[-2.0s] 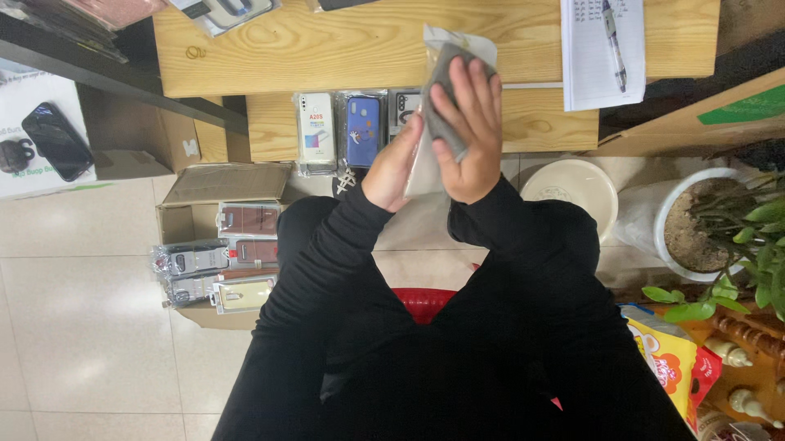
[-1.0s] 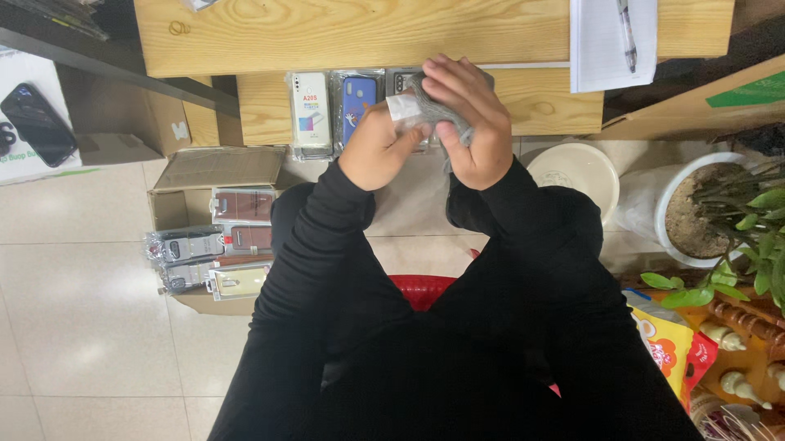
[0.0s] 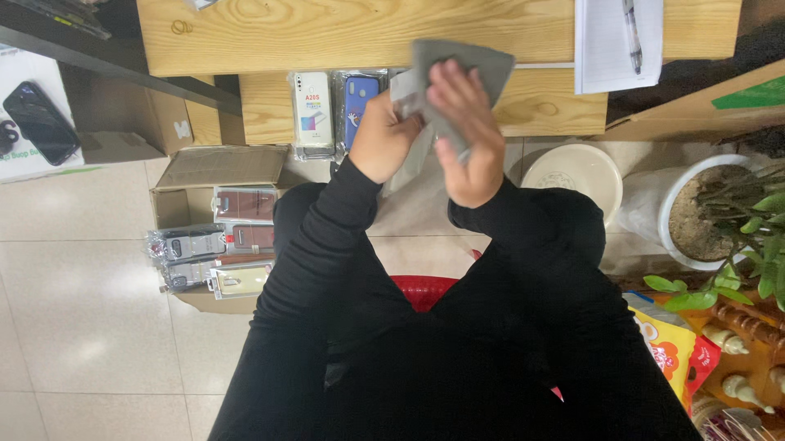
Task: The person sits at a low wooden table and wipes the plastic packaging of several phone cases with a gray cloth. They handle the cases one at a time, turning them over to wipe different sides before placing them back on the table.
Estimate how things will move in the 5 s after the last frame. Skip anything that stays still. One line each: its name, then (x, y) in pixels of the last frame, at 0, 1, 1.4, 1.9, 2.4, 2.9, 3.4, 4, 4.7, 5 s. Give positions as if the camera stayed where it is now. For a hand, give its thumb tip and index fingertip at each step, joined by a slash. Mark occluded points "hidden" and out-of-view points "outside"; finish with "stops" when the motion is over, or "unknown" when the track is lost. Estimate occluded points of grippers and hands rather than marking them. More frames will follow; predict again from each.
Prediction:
gray cloth: (459, 86) (451, 82) (439, 82) (425, 94) (451, 85) (479, 75) (447, 85) (393, 146) (450, 78) (490, 61)
clear phone case in plastic bag: (410, 132) (418, 139) (409, 142) (410, 172) (421, 147) (419, 139) (419, 152) (349, 73) (414, 151) (434, 128)
left hand: (423, 122)/(443, 110) (432, 131)/(446, 93) (413, 129)/(435, 102) (421, 143)/(421, 148) (430, 147)/(433, 88) (426, 134)/(430, 75) (429, 152)/(439, 109) (292, 39)/(339, 14) (402, 97)/(442, 79) (442, 134)/(457, 91)
right hand: (441, 140)/(430, 96) (454, 107)/(445, 69) (432, 133)/(417, 93) (419, 148)/(400, 110) (463, 125)/(445, 82) (486, 115)/(475, 62) (449, 123)/(441, 68) (380, 209)/(368, 162) (420, 126)/(416, 78) (515, 66)/(482, 54)

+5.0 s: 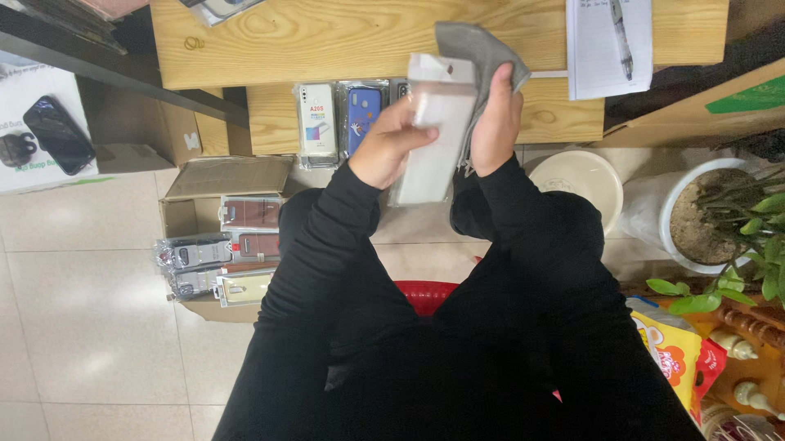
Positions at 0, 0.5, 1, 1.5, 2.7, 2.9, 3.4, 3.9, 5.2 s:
gray cloth: (486, 69) (416, 138) (490, 85) (494, 81) (502, 51) (494, 57) (410, 117) (484, 58) (501, 74)
clear phone case in plastic bag: (433, 132) (367, 80) (439, 113) (410, 85) (449, 116) (406, 80) (413, 66) (456, 127) (431, 103)
left hand: (441, 137)/(455, 97) (352, 65)/(355, 38) (437, 107)/(398, 65) (408, 102)/(428, 93) (435, 114)/(455, 83) (377, 71)/(425, 69) (371, 86)/(410, 91) (464, 150)/(469, 93) (412, 120)/(424, 64)
right hand: (509, 72)/(478, 62) (429, 166)/(409, 119) (526, 95)/(490, 63) (540, 99)/(523, 86) (520, 59)/(495, 49) (493, 86)/(494, 55) (389, 169)/(380, 115) (492, 75)/(484, 32) (529, 79)/(523, 60)

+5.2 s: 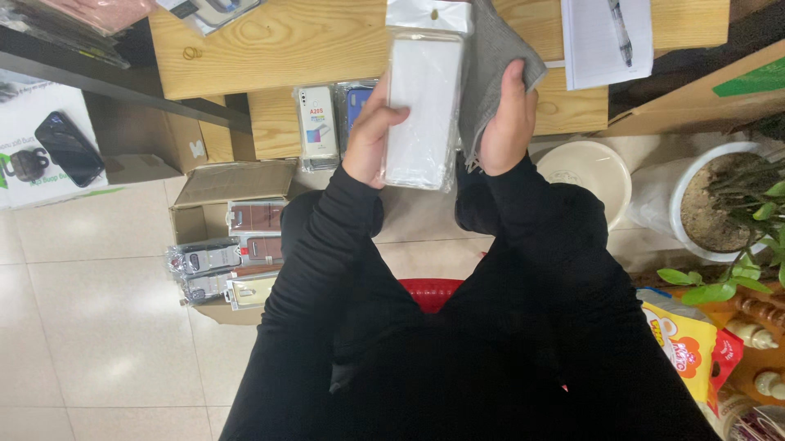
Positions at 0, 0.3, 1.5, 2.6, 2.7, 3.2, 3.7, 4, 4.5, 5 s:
gray cloth: (493, 67) (453, 98) (470, 82) (459, 106) (478, 91) (525, 49) (407, 116) (460, 59) (436, 88) (416, 110)
clear phone case in plastic bag: (423, 100) (384, 73) (379, 65) (435, 60) (450, 70) (427, 79) (402, 59) (438, 117) (416, 143) (414, 137)
left hand: (405, 118)/(415, 62) (373, 84)/(363, 37) (370, 78)/(355, 44) (425, 108)/(423, 71) (437, 121)/(442, 81) (424, 100)/(429, 74) (346, 78)/(389, 47) (429, 121)/(438, 89) (425, 136)/(437, 105) (418, 125)/(419, 130)
right hand: (520, 71)/(515, 52) (461, 140)/(449, 86) (501, 79)/(476, 80) (470, 88)/(452, 102) (501, 68)/(469, 70) (544, 57)/(527, 82) (378, 171)/(373, 123) (441, 110)/(448, 50) (438, 126)/(419, 83) (403, 157)/(385, 116)

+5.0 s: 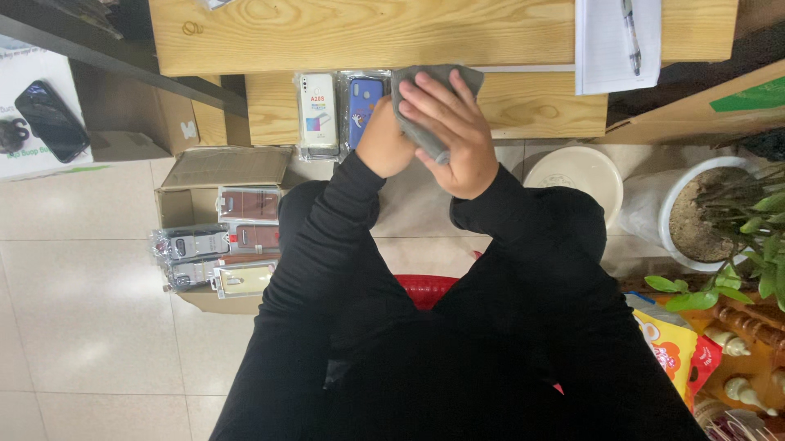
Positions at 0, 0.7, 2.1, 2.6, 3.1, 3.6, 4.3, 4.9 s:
gray cloth: (434, 105) (469, 79) (492, 77) (466, 74) (428, 98) (439, 105) (465, 86) (487, 75)
clear phone case in plastic bag: (426, 133) (423, 125) (426, 120) (433, 139) (422, 174) (409, 181) (419, 149) (417, 128)
left hand: (429, 121)/(429, 126) (436, 118)/(446, 74) (424, 133)/(437, 63) (434, 144)/(456, 77) (445, 121)/(450, 95) (437, 128)/(449, 102) (419, 138)/(435, 83) (417, 120)/(423, 80)
right hand: (417, 153)/(401, 109) (453, 136)/(448, 83) (519, 75)/(491, 66) (468, 95)/(467, 54) (416, 147)/(404, 107) (413, 146)/(396, 113) (472, 108)/(456, 76) (511, 82)/(509, 116)

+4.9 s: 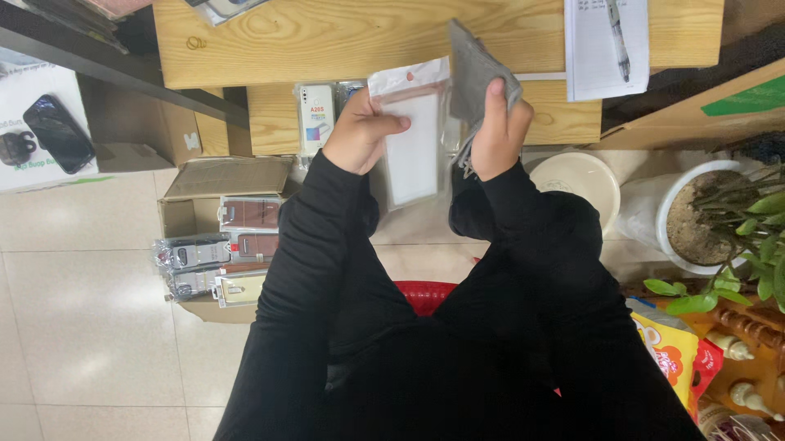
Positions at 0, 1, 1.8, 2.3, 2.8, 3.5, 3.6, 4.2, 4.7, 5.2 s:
gray cloth: (478, 83) (459, 100) (482, 80) (442, 122) (446, 107) (470, 73) (500, 65) (524, 70) (513, 80) (545, 59)
clear phone case in plastic bag: (412, 135) (364, 60) (389, 83) (349, 65) (387, 76) (444, 138) (447, 123) (411, 46) stops
left hand: (411, 127)/(417, 89) (328, 60)/(325, 33) (425, 112)/(412, 87) (390, 87)/(378, 69) (372, 80)/(382, 66) (454, 132)/(461, 113) (438, 132)/(447, 123) (404, 38)/(380, 11) (400, 67)/(391, 11) (417, 112)/(422, 45)
right hand: (501, 89)/(501, 122) (502, 76)/(474, 71) (495, 87)/(483, 61) (472, 109)/(454, 98) (438, 126)/(439, 106) (483, 84)/(468, 45) (528, 50)/(505, 44) (585, 49)/(559, 47) (572, 65)/(547, 54) (617, 48)/(576, 28)

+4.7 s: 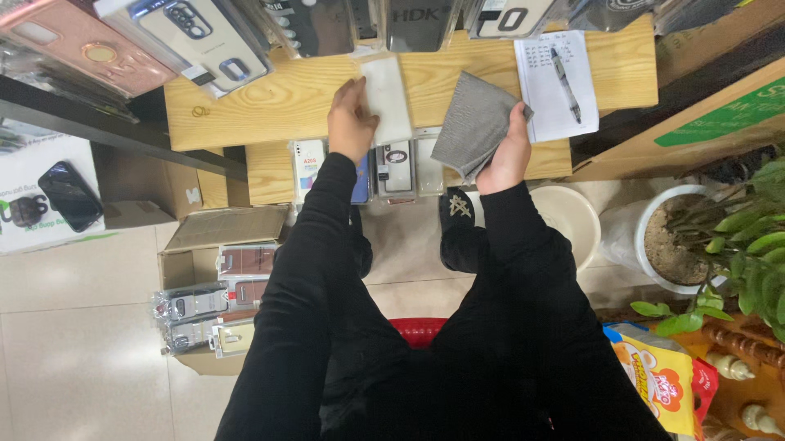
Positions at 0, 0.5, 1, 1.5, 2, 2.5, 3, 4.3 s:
gray cloth: (476, 125) (498, 107) (513, 115) (507, 118) (512, 119) (516, 106) (482, 106) (377, 170)
clear phone case in plastic bag: (428, 163) (428, 163) (428, 163) (428, 163) (473, 180) (443, 122) (415, 128) (356, 109)
left hand: (378, 119)/(367, 74) (397, 156)/(396, 100) (437, 207)/(435, 226) (432, 193)/(433, 197) (471, 213)/(464, 213) (428, 194)/(425, 148) (420, 163)/(408, 110) (322, 118)/(378, 110)
right hand: (523, 110)/(502, 102) (554, 95)/(521, 81) (568, 94)/(544, 84) (562, 90)/(540, 76) (570, 86)/(546, 79) (575, 101)/(539, 82) (507, 109)/(506, 103) (370, 219)/(352, 190)

